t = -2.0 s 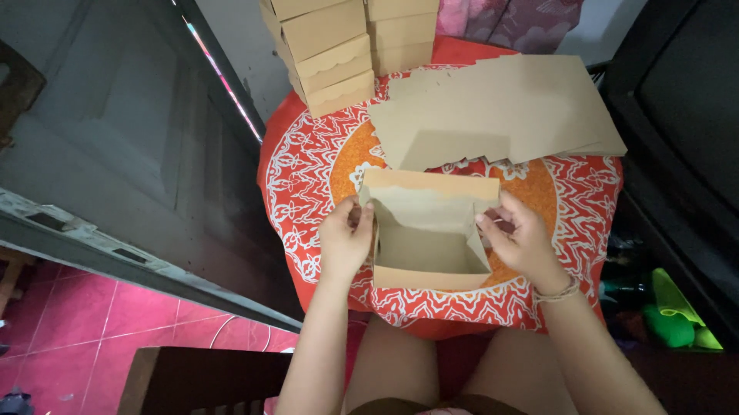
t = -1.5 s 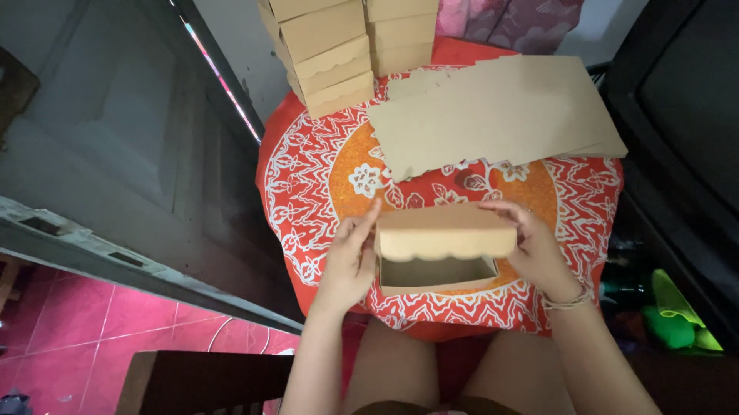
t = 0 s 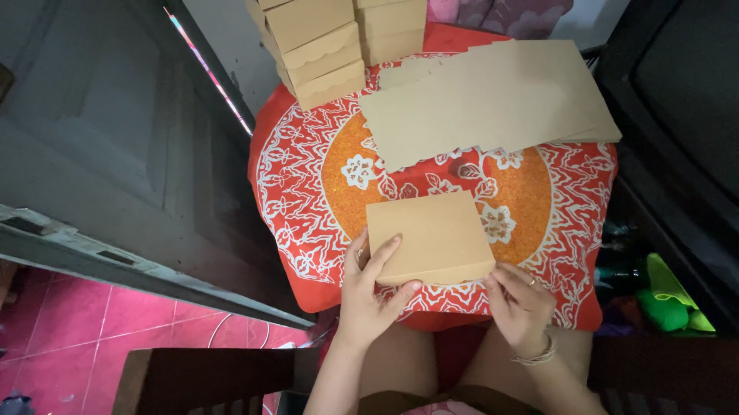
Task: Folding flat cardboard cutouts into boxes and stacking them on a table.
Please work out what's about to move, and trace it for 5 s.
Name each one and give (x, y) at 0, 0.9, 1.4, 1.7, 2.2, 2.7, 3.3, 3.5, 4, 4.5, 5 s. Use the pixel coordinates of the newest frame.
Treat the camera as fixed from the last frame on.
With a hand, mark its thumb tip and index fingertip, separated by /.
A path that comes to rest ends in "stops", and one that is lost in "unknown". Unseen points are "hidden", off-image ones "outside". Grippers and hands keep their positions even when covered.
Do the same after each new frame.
left hand: (416, 283)/(397, 242) (432, 278)/(406, 242) (434, 280)/(405, 243) (437, 280)/(410, 243) (438, 280)/(415, 248) (428, 274)/(410, 237) (391, 250)/(359, 207) (416, 250)/(377, 204) (393, 249)/(355, 204) (409, 268)/(410, 255) (405, 272)/(409, 253)
right hand: (490, 275)/(490, 269) (490, 266)/(495, 263) (471, 268)/(489, 260) (471, 270)/(488, 258) (471, 265)/(482, 262) (482, 266)/(500, 232) (464, 233)/(466, 202) (450, 236)/(435, 191) (461, 218)/(458, 173) (474, 241)/(458, 232) (480, 240)/(464, 224)

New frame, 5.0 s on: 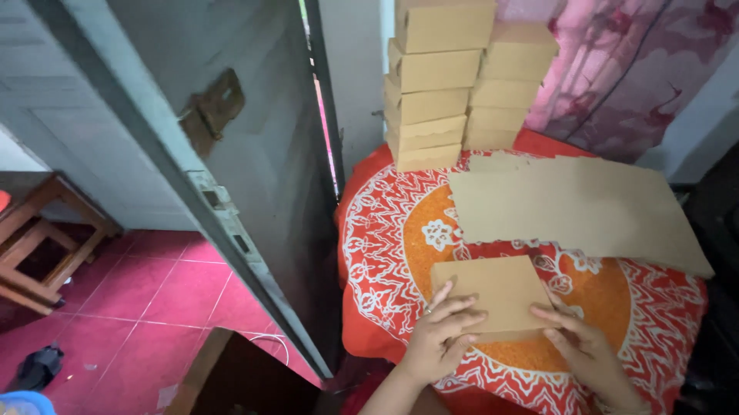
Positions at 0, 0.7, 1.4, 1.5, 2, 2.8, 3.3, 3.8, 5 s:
folded brown cardboard box: (492, 297) (479, 309) (482, 305) (486, 309) (490, 300) (591, 108) (560, 2) (534, 11) hidden
left hand: (476, 333)/(483, 316) (440, 312)/(406, 274) (450, 309)/(430, 251) (458, 313)/(435, 247) (477, 298)/(435, 256) (498, 267)/(508, 231) (496, 275)/(499, 243) (496, 274)/(499, 243) (496, 281)/(499, 247)
right hand: (546, 331)/(532, 311) (569, 310)/(555, 289) (515, 286)/(507, 266) (516, 301)/(516, 280) (516, 337)/(533, 329) (655, 85)/(636, 81) outside/(594, 11) outside/(575, 12) unknown

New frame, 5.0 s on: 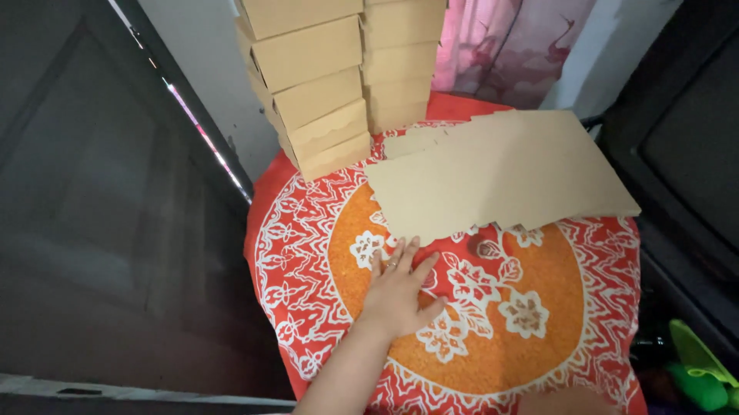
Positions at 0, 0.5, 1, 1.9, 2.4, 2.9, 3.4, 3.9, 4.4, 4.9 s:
flat cardboard box cutout: (497, 175) (497, 175) (497, 175) (497, 175) (500, 173) (501, 173) (499, 173) (499, 172) (483, 193) (469, 260)
left hand: (445, 304)/(438, 256) (444, 304)/(437, 256) (441, 303)/(434, 258) (401, 264)/(398, 241) (405, 265)/(402, 232) (407, 266)/(407, 232) (407, 265)/(407, 236) (414, 261)/(407, 235) (389, 252)/(401, 253) (354, 333)/(363, 327)

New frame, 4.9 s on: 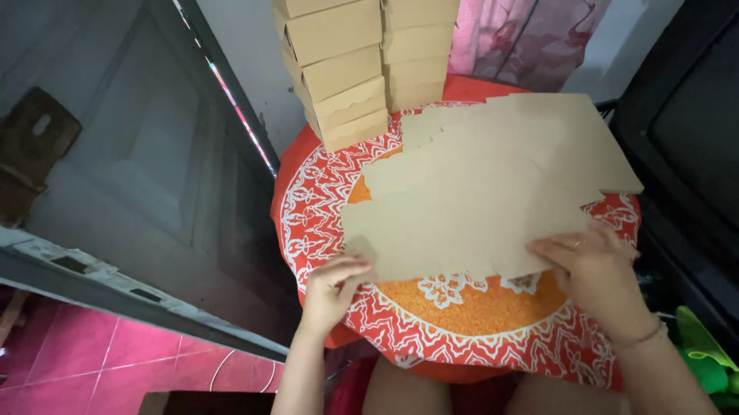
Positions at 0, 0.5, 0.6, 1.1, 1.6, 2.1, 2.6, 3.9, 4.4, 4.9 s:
flat cardboard box cutout: (473, 228) (449, 248) (450, 247) (455, 246) (455, 241) stops
left hand: (363, 274)/(370, 268) (459, 336)/(456, 299) (468, 329)/(465, 291) (470, 281)/(455, 264) (486, 316)/(485, 282) (502, 321)/(479, 279) (497, 334)/(495, 289) (491, 316)/(488, 289) (470, 303)/(465, 290) (470, 308)/(462, 284)
right hand: (552, 266)/(531, 247) (509, 316)/(496, 299) (510, 315)/(497, 297) (510, 280)/(514, 253) (502, 310)/(491, 286) (524, 318)/(512, 284) (508, 314)/(500, 285) (495, 311)/(489, 288) (512, 309)/(505, 287) (509, 348)/(497, 293)

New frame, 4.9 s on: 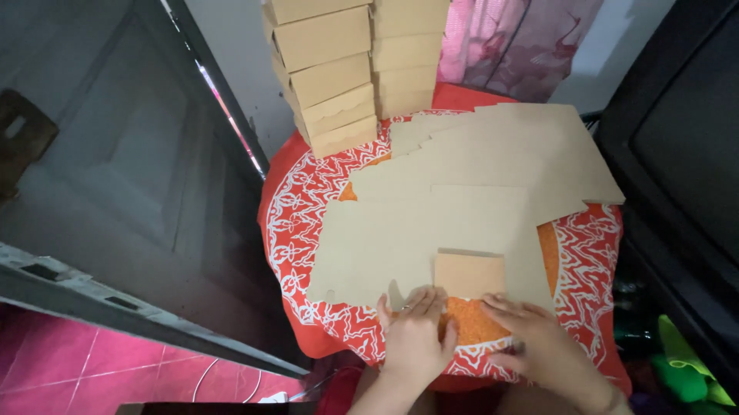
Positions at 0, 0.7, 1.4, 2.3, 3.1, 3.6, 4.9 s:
left hand: (452, 320)/(444, 295) (510, 348)/(512, 317) (512, 345)/(500, 300) (467, 340)/(460, 302) (414, 326)/(409, 287) (423, 297)/(407, 301) (400, 350)/(388, 296)
right hand: (491, 360)/(480, 304) (521, 293)/(526, 280) (528, 326)/(520, 306) (519, 321)/(518, 304) (460, 295)/(450, 282) (455, 327)/(438, 311) (431, 319)/(428, 301)

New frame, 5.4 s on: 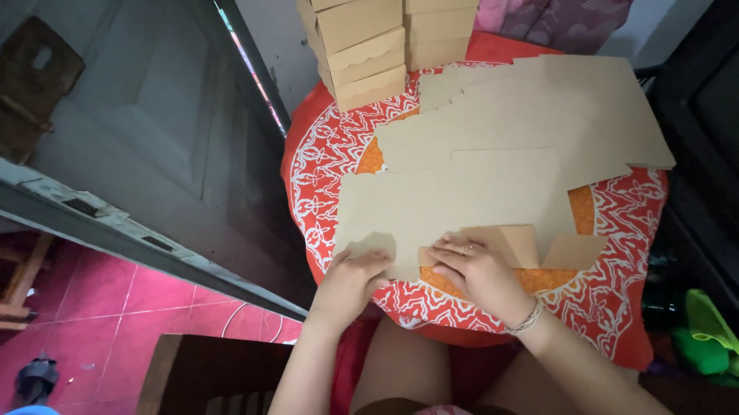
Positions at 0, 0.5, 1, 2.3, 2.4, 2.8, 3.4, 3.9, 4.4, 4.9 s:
flat cardboard box cutout: (456, 216) (462, 212) (459, 208) (459, 208) (458, 208) (477, 196) (484, 194) (489, 199) (488, 200) (474, 201)
left hand: (391, 281)/(394, 264) (415, 270)/(408, 274) (418, 290)/(415, 270) (370, 273)/(362, 267) (366, 271)/(354, 269) (394, 256)/(385, 252) (418, 262)/(420, 261) (398, 259)/(405, 262) (386, 260)/(394, 262) (366, 264)/(375, 268)
right hand: (431, 272)/(428, 255) (461, 277)/(451, 271) (431, 295)/(423, 270) (425, 295)/(423, 272) (424, 295)/(423, 272) (435, 270)/(426, 263) (436, 258)/(438, 263) (438, 257)/(438, 264) (434, 260)/(439, 262) (441, 258)/(439, 268)

